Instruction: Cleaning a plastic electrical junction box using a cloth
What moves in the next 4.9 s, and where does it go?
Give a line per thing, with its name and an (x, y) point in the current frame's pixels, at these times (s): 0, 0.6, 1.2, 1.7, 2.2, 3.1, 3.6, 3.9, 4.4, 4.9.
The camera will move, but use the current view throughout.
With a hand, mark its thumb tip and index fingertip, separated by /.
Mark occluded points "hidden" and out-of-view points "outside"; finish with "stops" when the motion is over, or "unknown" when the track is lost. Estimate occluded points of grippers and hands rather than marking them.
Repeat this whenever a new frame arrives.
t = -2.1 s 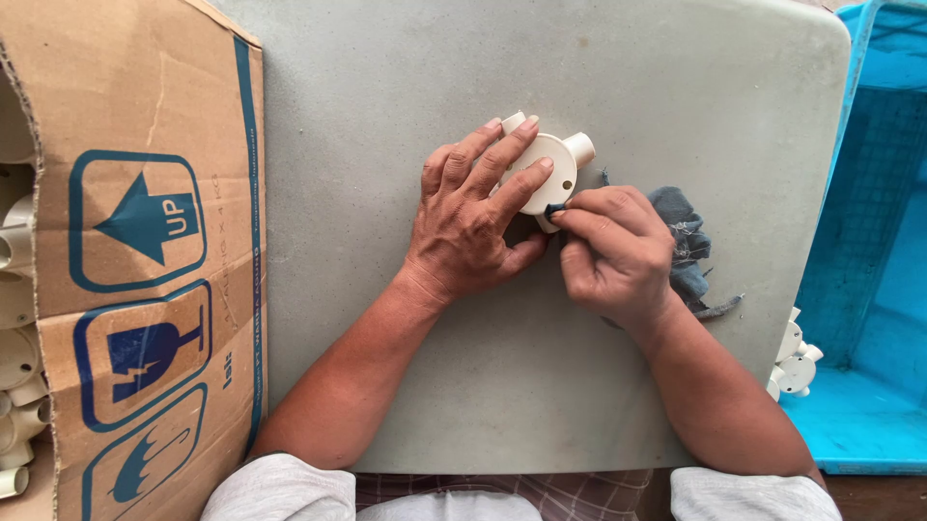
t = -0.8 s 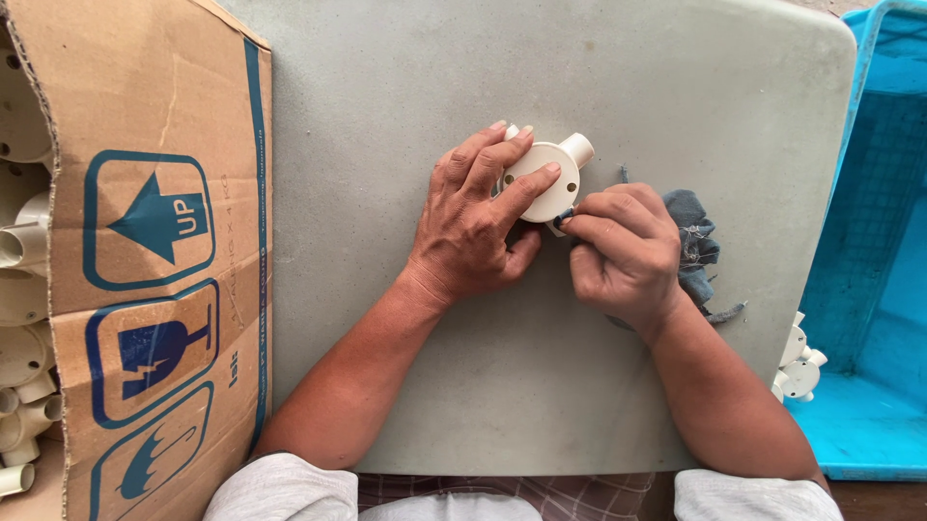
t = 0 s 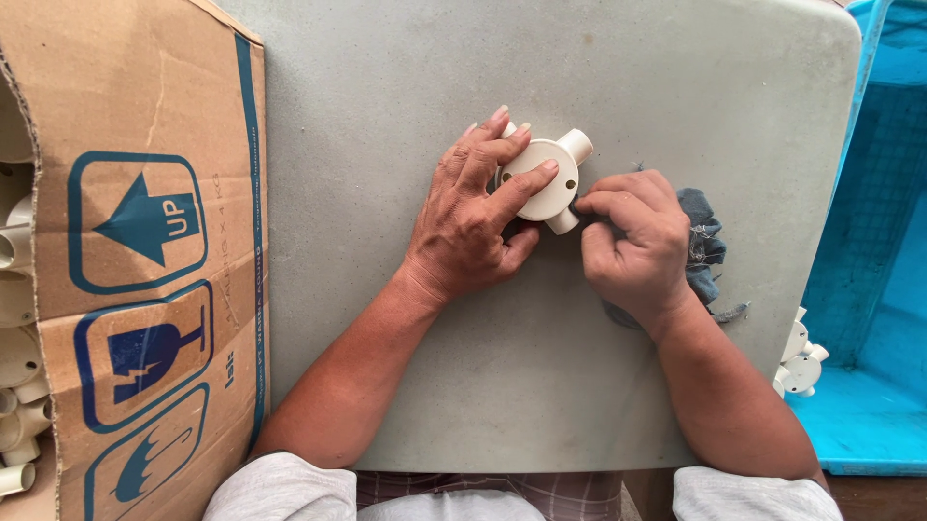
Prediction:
white plastic junction box: (540, 179) (544, 178) (543, 176) (541, 172) (546, 166) (546, 158) stops
left hand: (531, 218)/(557, 169) (540, 215)/(555, 166) (535, 219)/(552, 165) (537, 216)/(543, 162) (544, 226)/(547, 154) (544, 224)/(547, 144) (549, 221)/(545, 143) (547, 219)/(548, 144) (546, 218)/(551, 143) (545, 231)/(552, 148)
right hand: (600, 213)/(578, 211) (596, 229)/(576, 238) (571, 225)/(563, 228) (586, 221)/(573, 222) (592, 206)/(584, 195) (582, 210)/(571, 206) (587, 223)/(571, 226) (569, 220)/(557, 214) (577, 222)/(557, 220) (591, 230)/(565, 235)

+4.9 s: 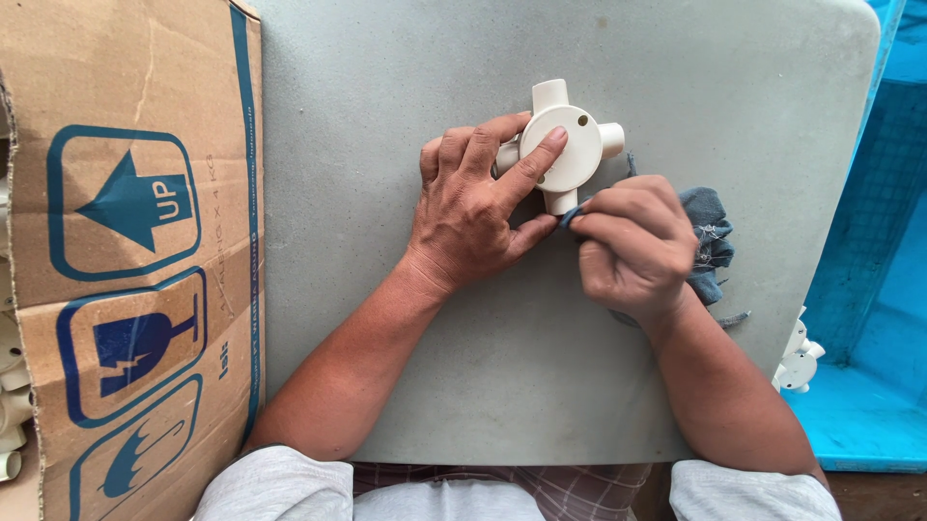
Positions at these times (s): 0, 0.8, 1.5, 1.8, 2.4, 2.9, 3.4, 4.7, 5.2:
white plastic junction box: (562, 148) (552, 155) (543, 156) (544, 158) (545, 164) (548, 166) (547, 165) (547, 156) (547, 154)
left hand: (551, 223)/(563, 137) (558, 199)/(572, 162) (564, 198)/(563, 164) (548, 217)/(566, 159) (533, 213)/(565, 163) (534, 207)/(571, 161) (529, 204)/(571, 160) (566, 202)/(562, 138) (563, 205)/(560, 137)
right hand: (600, 223)/(574, 227) (601, 197)/(582, 203) (586, 206)/(563, 205) (594, 197)/(566, 197) (559, 212)/(562, 217) (573, 204)/(588, 197) (568, 202)/(589, 194) (581, 192)/(591, 189) (592, 217)/(593, 208)

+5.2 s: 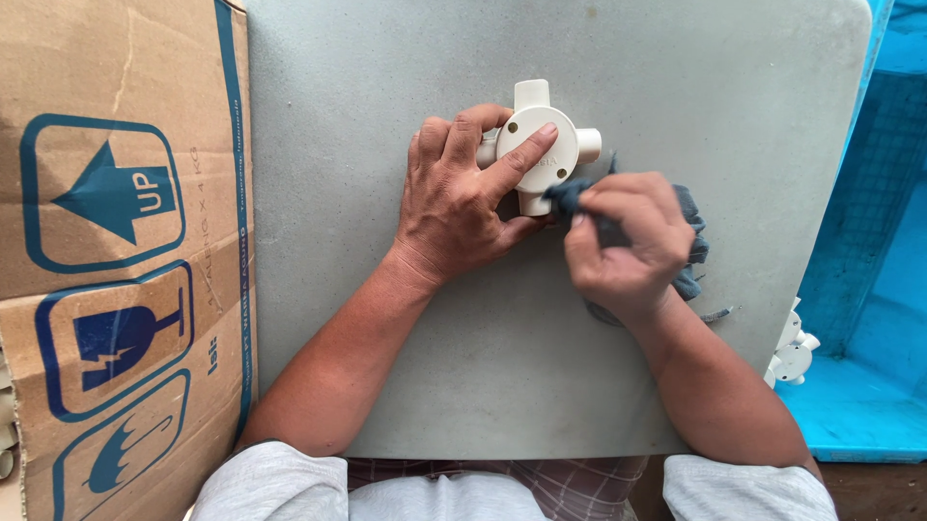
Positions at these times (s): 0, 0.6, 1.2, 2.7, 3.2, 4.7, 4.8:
left hand: (554, 200)/(550, 130) (542, 204)/(558, 136) (552, 207)/(559, 139) (547, 201)/(548, 148) (527, 218)/(572, 157) (543, 195)/(556, 131) (540, 197)/(556, 133)
right hand: (582, 211)/(583, 202) (600, 180)/(580, 167) (566, 195)/(571, 201) (572, 199)/(561, 201) (587, 209)/(566, 207) (584, 205)/(576, 203) (587, 198)/(580, 198)

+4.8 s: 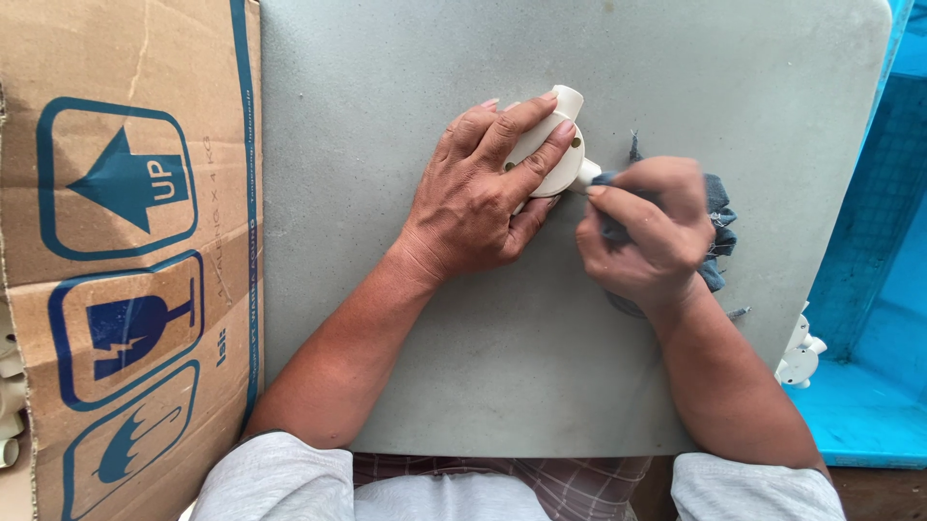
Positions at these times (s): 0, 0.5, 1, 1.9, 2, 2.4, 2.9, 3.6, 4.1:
left hand: (553, 192)/(570, 127) (553, 190)/(571, 131) (558, 188)/(572, 129) (553, 202)/(575, 134) (553, 204)/(577, 135) (553, 206)/(571, 127) (538, 211)/(570, 133) stops
right hand: (601, 193)/(594, 194) (594, 201)/(597, 200) (585, 192)/(580, 194) (596, 195)/(596, 208) (578, 195)/(577, 202) (588, 193)/(593, 197) (591, 187)/(598, 194) stops

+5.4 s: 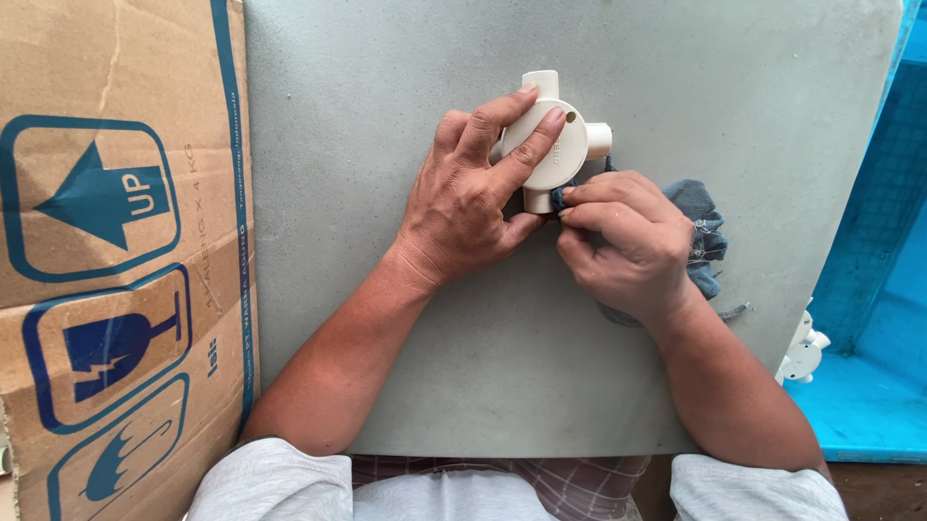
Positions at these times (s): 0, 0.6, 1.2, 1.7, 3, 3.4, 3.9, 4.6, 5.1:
white plastic junction box: (546, 143) (550, 141) (551, 144) (554, 147) (545, 149) (542, 156) (546, 162) stops
left hand: (545, 186)/(558, 114) (553, 195)/(561, 119) (530, 177)/(561, 120) (535, 212)/(566, 121) (541, 191)/(565, 150) (554, 193)/(560, 159) (557, 198)/(563, 162) stops
right hand: (571, 209)/(570, 219) (592, 221)/(589, 234) (564, 221)/(549, 222) (602, 190)/(584, 183) (576, 191)/(591, 185) (570, 195)/(578, 197) (590, 204)/(594, 202) (594, 212)/(591, 201) (612, 212)/(601, 207)

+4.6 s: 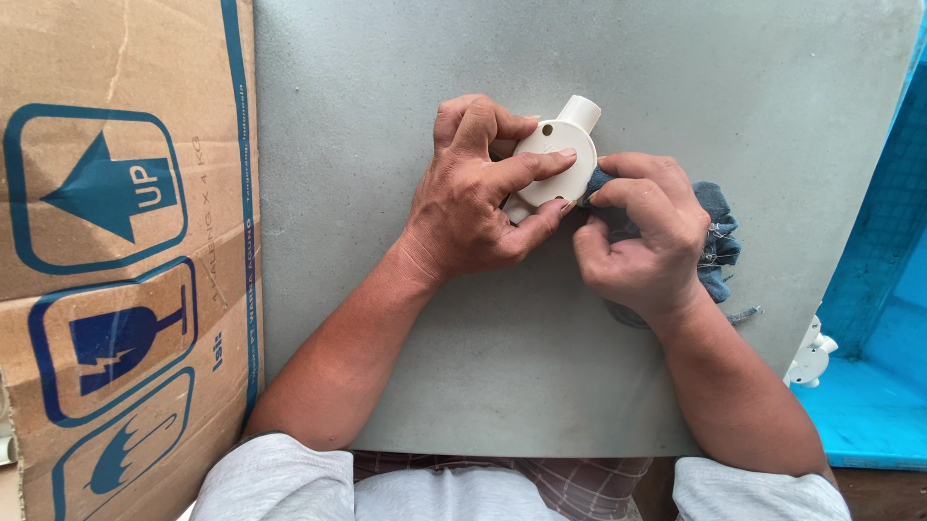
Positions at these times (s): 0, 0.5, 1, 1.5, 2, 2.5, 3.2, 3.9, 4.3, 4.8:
white plastic junction box: (555, 162) (557, 164) (568, 151) (547, 149) (553, 151) (556, 151) (557, 154) (563, 155) (575, 155) (558, 220)
left hand: (569, 200)/(570, 161) (570, 201)/(571, 163) (560, 203)/(588, 142) (568, 201)/(553, 127) (556, 206)/(566, 127) (558, 202)/(567, 125) (563, 198)/(572, 132) (567, 211)/(577, 135) (581, 217)/(581, 146) (558, 179)/(580, 124)
right hand: (604, 212)/(601, 201) (622, 213)/(611, 208) (603, 186)/(605, 176) (588, 223)/(571, 220) (599, 230)/(582, 237) (594, 206)/(582, 205) (589, 212)/(577, 222) (614, 232)/(603, 234) (633, 217)/(622, 228) (587, 203)/(580, 181)

